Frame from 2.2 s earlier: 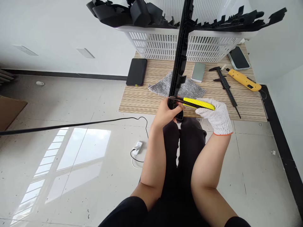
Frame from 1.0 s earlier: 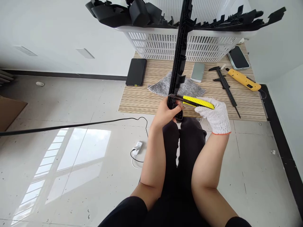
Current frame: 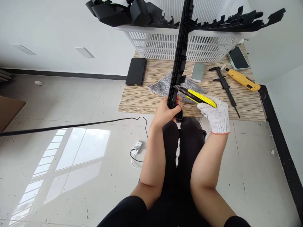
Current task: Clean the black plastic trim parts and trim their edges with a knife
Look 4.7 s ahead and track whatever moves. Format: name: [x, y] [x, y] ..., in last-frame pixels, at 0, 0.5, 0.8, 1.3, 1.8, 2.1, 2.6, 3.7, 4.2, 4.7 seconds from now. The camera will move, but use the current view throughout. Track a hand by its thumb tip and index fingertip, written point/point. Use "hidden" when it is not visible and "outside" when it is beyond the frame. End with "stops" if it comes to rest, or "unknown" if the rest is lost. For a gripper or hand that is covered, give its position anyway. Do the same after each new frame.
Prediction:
long black plastic trim part: [180, 58] [180, 58] [181, 58] [181, 58] [181, 58] [181, 59] [181, 63] [182, 65] stops
yellow and black utility knife: [196, 96] [195, 97] [194, 100] [195, 101] [193, 103] [193, 101] [199, 95] [198, 95] [197, 95] [196, 94]
left hand: [183, 106]/[182, 100] [182, 106]/[182, 100] [183, 106]/[182, 101] [183, 105]/[182, 101] [183, 105]/[182, 101] [183, 103]/[183, 99] [175, 94]/[182, 103] [175, 99]/[177, 95] [176, 103]/[179, 88] [176, 102]/[181, 93]

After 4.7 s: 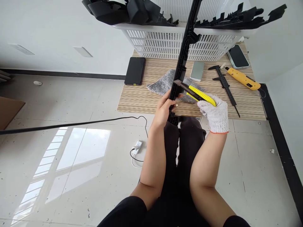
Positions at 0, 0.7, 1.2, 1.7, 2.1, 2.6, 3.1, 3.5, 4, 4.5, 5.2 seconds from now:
yellow and black utility knife: [196, 93] [195, 95] [193, 98] [192, 100] [195, 93] [194, 93] [195, 93] [194, 94] [197, 93] [196, 94] [197, 90]
left hand: [175, 102]/[180, 92] [175, 101]/[178, 99] [174, 102]/[178, 99] [174, 102]/[177, 99] [174, 101]/[176, 100] [174, 101]/[175, 100] [174, 101]/[175, 100] [173, 100]/[175, 100] [173, 100]/[174, 100] [172, 100]/[174, 100] [173, 99]/[176, 97]

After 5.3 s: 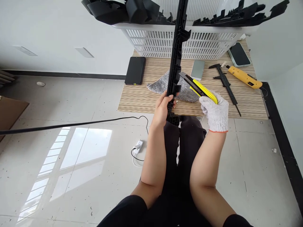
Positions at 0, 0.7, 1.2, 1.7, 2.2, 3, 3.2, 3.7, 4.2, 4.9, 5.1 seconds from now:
long black plastic trim part: [176, 61] [172, 63] [171, 68] [178, 68] [177, 68] [168, 73] [170, 73] [175, 78] [170, 81] stops
yellow and black utility knife: [199, 88] [201, 88] [193, 98] [193, 96] [194, 93] [200, 89] [200, 89] [202, 90] [195, 97] [197, 91] [197, 91]
left hand: [173, 95]/[176, 94] [174, 91]/[177, 87] [164, 87]/[175, 95] [170, 89]/[175, 82] [171, 89]/[175, 83] [165, 86]/[177, 96] [171, 89]/[178, 99] [177, 92]/[182, 93] [173, 90]/[176, 101] [172, 101]/[175, 95] [174, 102]/[175, 95]
right hand: [200, 98]/[201, 92] [203, 100]/[204, 95] [196, 106]/[196, 98] [196, 103]/[198, 95] [197, 102]/[198, 95] [202, 100]/[204, 96] [204, 100]/[205, 96] [204, 101]/[206, 96] [199, 106]/[199, 99] [199, 101]/[200, 94] [199, 102]/[200, 94]

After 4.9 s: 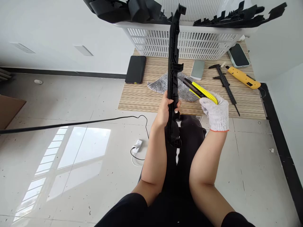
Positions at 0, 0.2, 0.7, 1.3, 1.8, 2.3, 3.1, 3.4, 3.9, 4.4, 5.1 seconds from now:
long black plastic trim part: [173, 82] [173, 82] [174, 82] [176, 82] [176, 81] [176, 81] [176, 82] [177, 83] [164, 88] [172, 91] [174, 91]
yellow and black utility knife: [198, 90] [198, 90] [198, 90] [195, 94] [193, 96] [193, 93] [195, 91] [200, 87] [197, 94] [192, 99] [193, 94]
left hand: [173, 100]/[176, 94] [175, 101]/[176, 94] [176, 102]/[178, 92] [178, 100]/[180, 97] [178, 99]/[180, 97] [178, 99]/[181, 97] [178, 98]/[181, 96] [173, 90]/[181, 94] [159, 84]/[171, 94] [175, 104]/[171, 88] [176, 102]/[173, 88]

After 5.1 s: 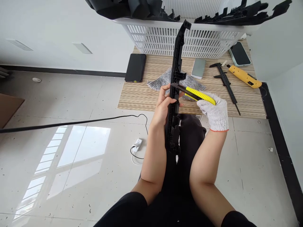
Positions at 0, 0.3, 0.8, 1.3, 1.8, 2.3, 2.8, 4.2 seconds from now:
long black plastic trim part: [175, 90] [173, 90] [173, 91] [172, 110] [178, 110] [175, 107] [175, 109] [173, 110]
yellow and black utility knife: [194, 93] [197, 90] [199, 88] [204, 88] [203, 88] [200, 88] [201, 87] [194, 95]
left hand: [176, 101]/[173, 86] [176, 101]/[172, 87] [173, 92]/[172, 86] [170, 86]/[173, 89] [184, 102]/[179, 87] [180, 96]/[177, 81] [172, 90]/[176, 85] [178, 97]/[175, 87]
right hand: [197, 101]/[199, 93] [198, 101]/[199, 92] [203, 98]/[203, 93] [207, 98]/[206, 95] [206, 98]/[207, 94] [201, 96]/[203, 91] [203, 96]/[203, 90] [197, 100]/[198, 92]

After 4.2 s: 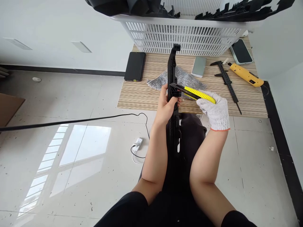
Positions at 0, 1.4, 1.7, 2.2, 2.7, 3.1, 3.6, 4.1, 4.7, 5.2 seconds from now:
long black plastic trim part: [173, 109] [173, 115] stops
yellow and black utility knife: [194, 93] [196, 88] [198, 87] [195, 88] [194, 90] [192, 91] [192, 91] [194, 89] [195, 89] [193, 92]
left hand: [178, 96]/[175, 86] [171, 70]/[177, 63] [175, 77]/[179, 68] [176, 88]/[175, 81] [177, 87]/[177, 81] [178, 88]/[177, 81] [178, 87]/[178, 82] [176, 89]/[180, 88] stops

